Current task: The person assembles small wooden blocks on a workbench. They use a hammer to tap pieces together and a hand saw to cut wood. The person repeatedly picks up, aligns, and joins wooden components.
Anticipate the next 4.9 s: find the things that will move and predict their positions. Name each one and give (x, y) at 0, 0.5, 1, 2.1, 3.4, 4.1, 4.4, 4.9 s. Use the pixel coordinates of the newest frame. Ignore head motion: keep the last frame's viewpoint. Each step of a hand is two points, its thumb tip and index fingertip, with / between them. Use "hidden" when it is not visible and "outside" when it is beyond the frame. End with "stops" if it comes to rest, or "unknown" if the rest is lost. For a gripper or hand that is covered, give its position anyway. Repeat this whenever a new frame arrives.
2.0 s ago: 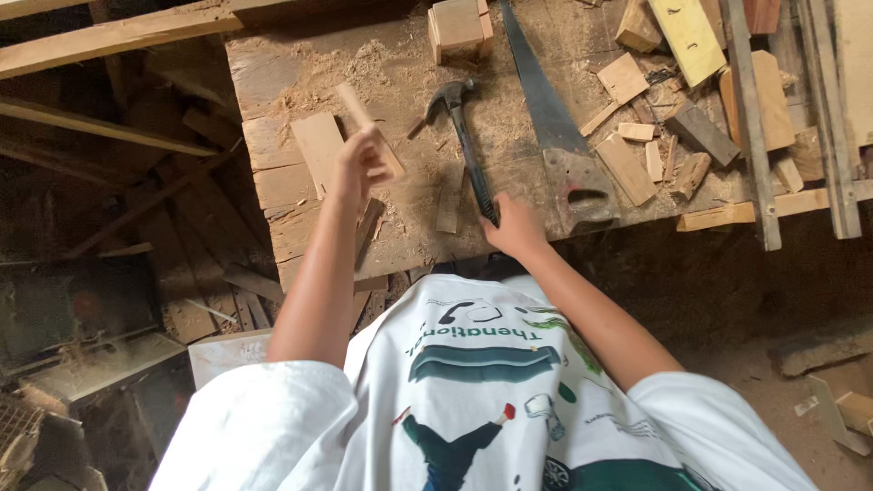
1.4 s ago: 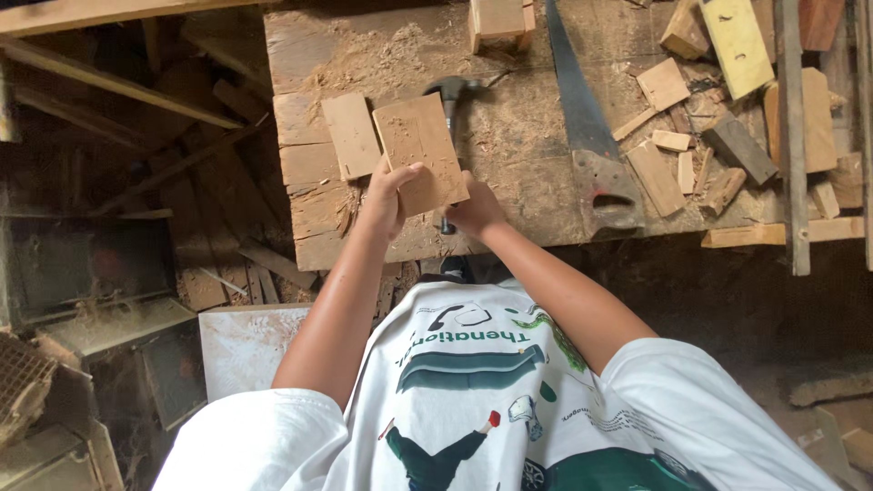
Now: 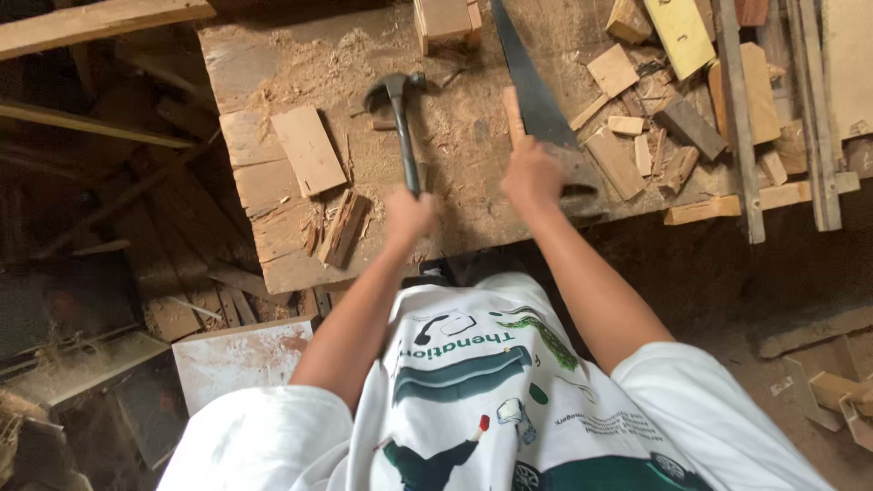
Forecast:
light rectangular wooden board: (516, 123) (472, 128) (478, 158) (434, 197) (433, 181) (517, 125) (450, 151) (457, 164)
black claw hammer: (405, 139) (349, 144) (353, 124) (361, 121) (366, 126) (383, 122) (410, 120) (379, 119)
left hand: (425, 197)/(423, 204) (360, 195)/(356, 201) (364, 186)/(362, 188) (375, 180)/(371, 186) (379, 181)/(378, 187) (387, 180)/(386, 185) (409, 176)/(407, 177) (388, 174)/(389, 174)
right hand: (513, 160)/(529, 160) (477, 166)/(485, 156) (484, 201)/(485, 183) (446, 231)/(450, 235) (445, 218)/(452, 215) (507, 157)/(519, 158) (457, 187)/(464, 167) (461, 197)/(469, 181)

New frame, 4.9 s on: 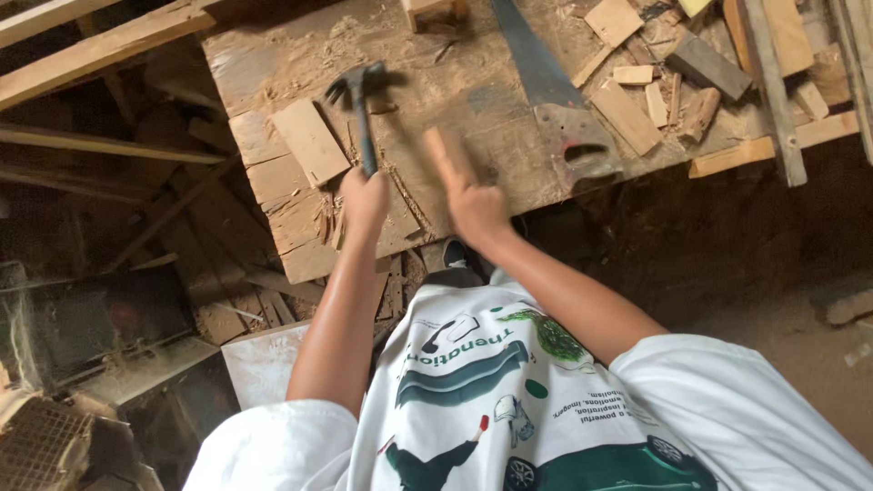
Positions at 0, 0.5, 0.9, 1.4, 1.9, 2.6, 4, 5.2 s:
light rectangular wooden board: (449, 164) (466, 171) (405, 194) (362, 207) (367, 211) (376, 147) (364, 217) (397, 173)
black claw hammer: (363, 128) (396, 115) stops
weathered gray wood strip: (402, 213) (367, 216) (337, 219) (339, 217) (322, 219) (307, 218) (288, 209) (351, 179)
left hand: (379, 180)/(381, 181) (389, 186)/(368, 175) (346, 233)/(313, 227) (327, 235)/(317, 225) (329, 237)/(308, 240) (321, 233)/(305, 238) (314, 218)/(296, 226) (371, 195)/(351, 192)
right hand: (455, 197)/(462, 180) (466, 191)/(480, 197) (420, 226)/(429, 224) (377, 232)/(384, 222) (384, 226)/(390, 224) (389, 173)/(400, 173) (386, 230)/(398, 233) (412, 202)/(426, 198)

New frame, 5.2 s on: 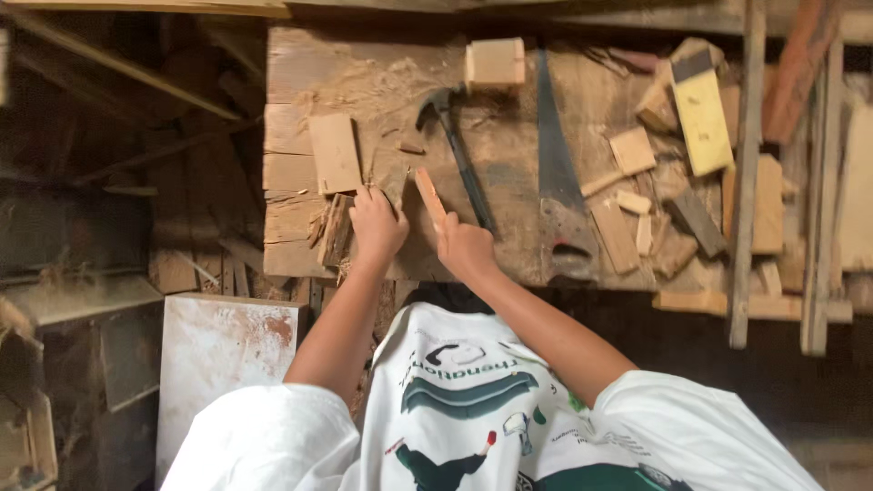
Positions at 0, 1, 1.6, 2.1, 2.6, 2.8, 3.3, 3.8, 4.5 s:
light rectangular wooden board: (431, 199) (396, 186) (455, 229) (467, 234) (433, 229) (455, 212) (509, 195) (494, 171) (502, 153)
weathered gray wood strip: (393, 190) hidden (374, 201) stops
left hand: (397, 209)/(380, 199) (401, 200)/(376, 160) (469, 214)/(436, 191) (496, 252)/(444, 195) (468, 263)/(401, 219) (484, 244)/(425, 197) (530, 234)/(493, 186) (487, 222)/(457, 160) (491, 190)/(470, 133)
right hand: (436, 229)/(449, 230) (518, 280)/(534, 255) (579, 256)/(568, 253) (590, 263)/(584, 257) (586, 268)/(590, 248) (580, 270)/(585, 246) (577, 272)/(577, 252) (573, 274)/(576, 268) (517, 269)/(545, 259)

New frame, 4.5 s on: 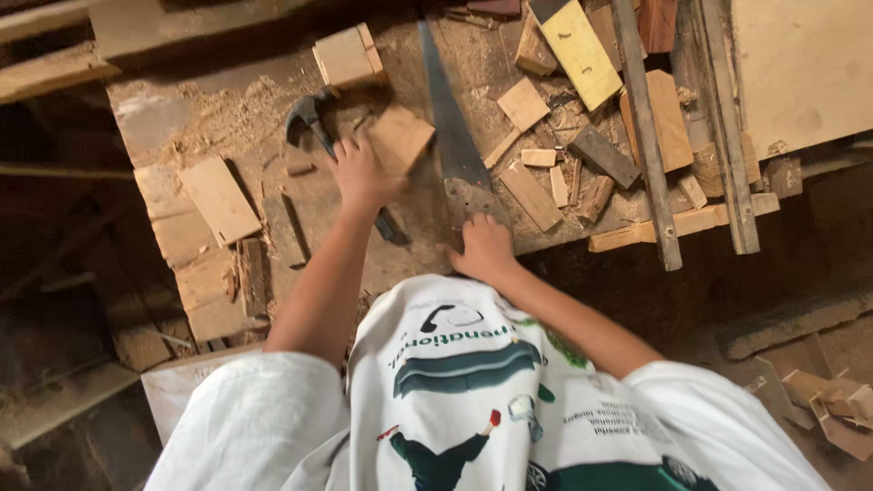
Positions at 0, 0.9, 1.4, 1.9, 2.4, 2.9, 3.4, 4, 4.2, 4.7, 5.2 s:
light rectangular wooden board: (396, 142) (405, 174) (419, 182) (425, 181) (413, 193) (431, 193) (408, 184) (428, 189) (431, 187) stops
hand saw: (458, 150) (465, 118) (461, 111) (494, 151) (518, 189) (481, 245) (476, 260) (440, 253) (441, 256) (442, 263) (478, 274)
left hand: (399, 182)/(356, 133) (386, 207)/(383, 155) (400, 212)/(399, 162) (426, 175)/(414, 160) (414, 168)/(401, 166) (415, 199)/(393, 172) (400, 179)/(378, 154) (408, 182)/(406, 145) (416, 180)/(405, 149) (422, 185)/(412, 151) (420, 190)/(421, 150)
right hand: (446, 251)/(471, 233) (480, 213)/(492, 210) (507, 207)/(498, 216) (489, 275)/(487, 294) (492, 283)/(484, 297) (506, 321)/(500, 342) (496, 332)/(487, 346) (477, 312)/(474, 334) (476, 315)/(474, 337) (473, 318)/(471, 338) (498, 318)/(493, 327)

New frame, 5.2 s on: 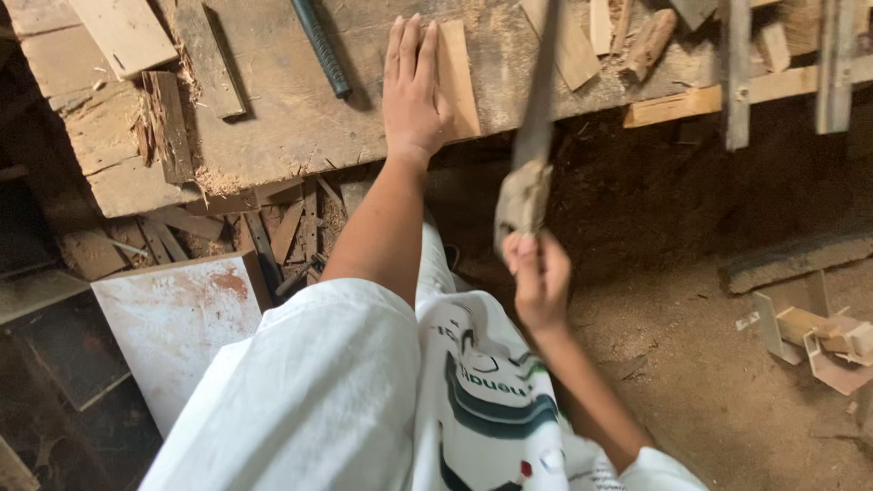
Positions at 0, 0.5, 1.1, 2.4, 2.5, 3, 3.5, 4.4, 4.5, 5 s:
light rectangular wooden board: (445, 82) (431, 96) (397, 50) outside outside outside (424, 2) (353, 20) (356, 15) (380, 23)
hand saw: (537, 109) outside (468, 43) stops
left hand: (422, 86)/(427, 23) (436, 162)/(441, 63) (402, 17)/(402, 17) (339, 4)/outside outside outside (345, 61)/outside outside outside (350, 5)/outside
right hand: (520, 242)/(508, 258) (495, 84)/(513, 92) (431, 68)/(454, 9) outside outside outside/(431, 7) (465, 21)/(463, 2) (421, 53)/(395, 96) (427, 47)/(400, 91) (448, 47)/(419, 70)

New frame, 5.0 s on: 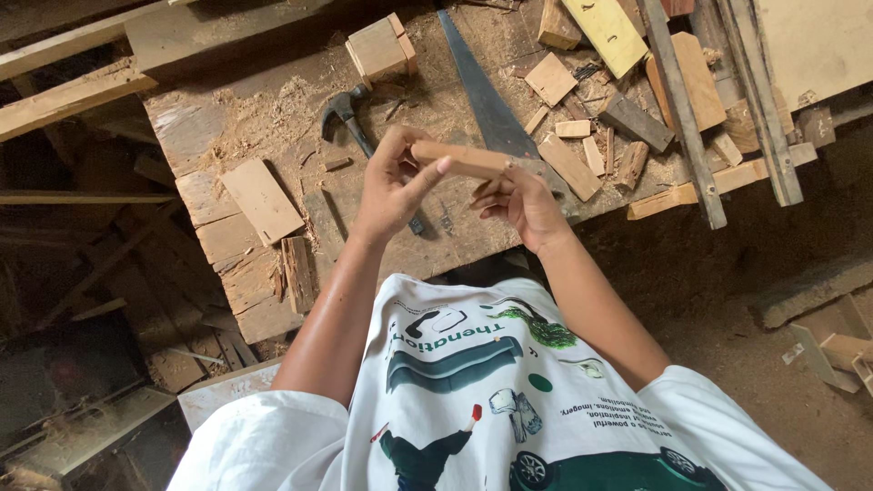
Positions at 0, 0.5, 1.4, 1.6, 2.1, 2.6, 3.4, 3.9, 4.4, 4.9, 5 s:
light rectangular wooden board: (460, 161) (473, 154) (452, 170) (452, 177) (451, 173) (458, 179) (473, 175) (472, 179) (466, 196) stops
small pale wooden block: (573, 128) (573, 128) (573, 128) (573, 128) (573, 128) (573, 128) (613, 92) (608, 99) (599, 107) (591, 115) (591, 115)
left hand: (449, 164)/(432, 151) (457, 213)/(451, 138) (437, 207)/(435, 191) (442, 217)/(435, 201) (451, 208)/(442, 176) (473, 170)/(463, 141) (487, 176)/(482, 155) (489, 187)/(477, 156) (490, 196)/(473, 167) (486, 190)/(471, 163) (492, 189)/(478, 164)
right hand: (506, 165)/(483, 178) (509, 165)/(505, 130) (474, 208)/(471, 185) (471, 223)/(471, 201) (465, 235)/(466, 210) (498, 236)/(490, 239) (607, 148)/(609, 131) (590, 151)/(592, 143) (581, 131)/(581, 115) (525, 224)/(518, 208) (515, 227)/(511, 211)

